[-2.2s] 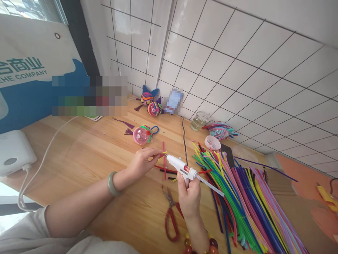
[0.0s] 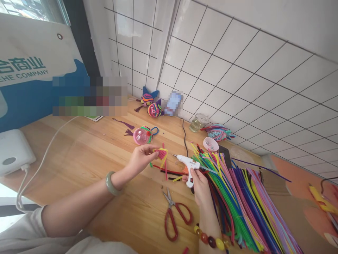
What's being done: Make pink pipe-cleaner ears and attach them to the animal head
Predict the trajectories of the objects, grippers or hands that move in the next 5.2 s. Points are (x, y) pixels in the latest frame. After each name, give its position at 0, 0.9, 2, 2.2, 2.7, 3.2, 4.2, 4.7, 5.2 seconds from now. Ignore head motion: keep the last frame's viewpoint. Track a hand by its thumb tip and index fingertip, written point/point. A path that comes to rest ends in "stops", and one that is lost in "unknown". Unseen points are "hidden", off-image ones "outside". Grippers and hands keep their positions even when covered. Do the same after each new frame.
pink pipe-cleaner ear with yellow trim: (162, 155) (168, 173) (168, 174) stops
left hand: (160, 153)/(160, 148) (169, 169)/(169, 167) (168, 169)/(169, 167) (168, 170)/(169, 167) (168, 173)/(171, 170) stops
right hand: (192, 168)/(188, 170) (176, 175)/(172, 168) (176, 175)/(172, 171) (176, 176)/(172, 172) (176, 177)/(171, 174) (175, 176)/(171, 172) stops

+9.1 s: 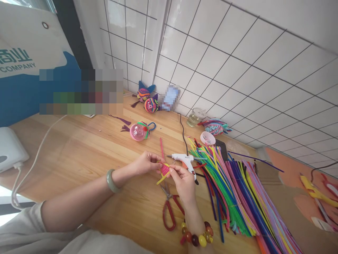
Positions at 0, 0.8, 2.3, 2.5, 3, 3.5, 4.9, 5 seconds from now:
pink pipe-cleaner ear with yellow trim: (165, 170) (164, 169) (166, 169) (167, 165) stops
left hand: (166, 166)/(167, 165) (165, 167)/(166, 166) (166, 166)/(168, 154) (167, 172)/(170, 164) (168, 173)/(167, 175) stops

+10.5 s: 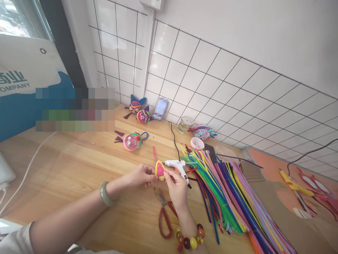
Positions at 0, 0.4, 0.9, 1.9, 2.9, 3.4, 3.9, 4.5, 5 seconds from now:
pink pipe-cleaner ear with yellow trim: (160, 169) (159, 170) (160, 169) (160, 170) (156, 176) (156, 175) (157, 174) (156, 178) (155, 179)
left hand: (160, 178)/(157, 181) (160, 178)/(157, 181) (160, 179)/(158, 181) (160, 176)/(157, 181) (158, 171)/(161, 169) (157, 169)/(157, 171) (157, 168)/(160, 168) (159, 174)/(161, 176) (160, 173)/(161, 177)
right hand: (166, 173)/(163, 168) (165, 173)/(163, 169) (166, 172)/(163, 168) (166, 173)/(164, 168) (162, 176)/(158, 173) (162, 176)/(161, 168) (163, 176)/(161, 169) (162, 177)/(160, 170) (160, 177)/(160, 171)

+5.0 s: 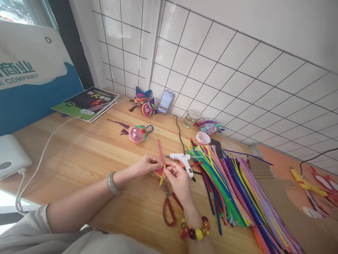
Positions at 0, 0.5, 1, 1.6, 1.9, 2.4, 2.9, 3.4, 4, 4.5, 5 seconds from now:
white hot glue gun: (183, 158) (183, 158) (183, 158) (183, 158) (183, 158) (183, 158) (183, 158) (183, 158) (182, 158) (182, 159) (192, 153)
pink pipe-cleaner ear with yellow trim: (160, 171) (160, 170) (159, 162) (160, 163) (159, 164) (157, 168) (158, 168) (158, 169) (157, 163) (156, 157) (153, 154)
left hand: (165, 165)/(166, 169) (166, 165)/(166, 168) (161, 157)/(162, 161) (161, 157)/(163, 162) (160, 153)/(165, 163) (163, 161)/(164, 165) (163, 162)/(164, 166) (164, 163)/(162, 168) (161, 157)/(160, 162) (157, 152)/(157, 152) (155, 150)/(155, 150)
right hand: (165, 169)/(165, 163) (166, 168)/(167, 162) (165, 168)/(163, 165) (165, 168)/(163, 165) (166, 168)/(164, 168) (165, 169)/(163, 170) (166, 169)/(164, 169) (166, 170)/(164, 170) (179, 163)/(177, 160) (184, 164)/(183, 163) (190, 160)/(191, 159)

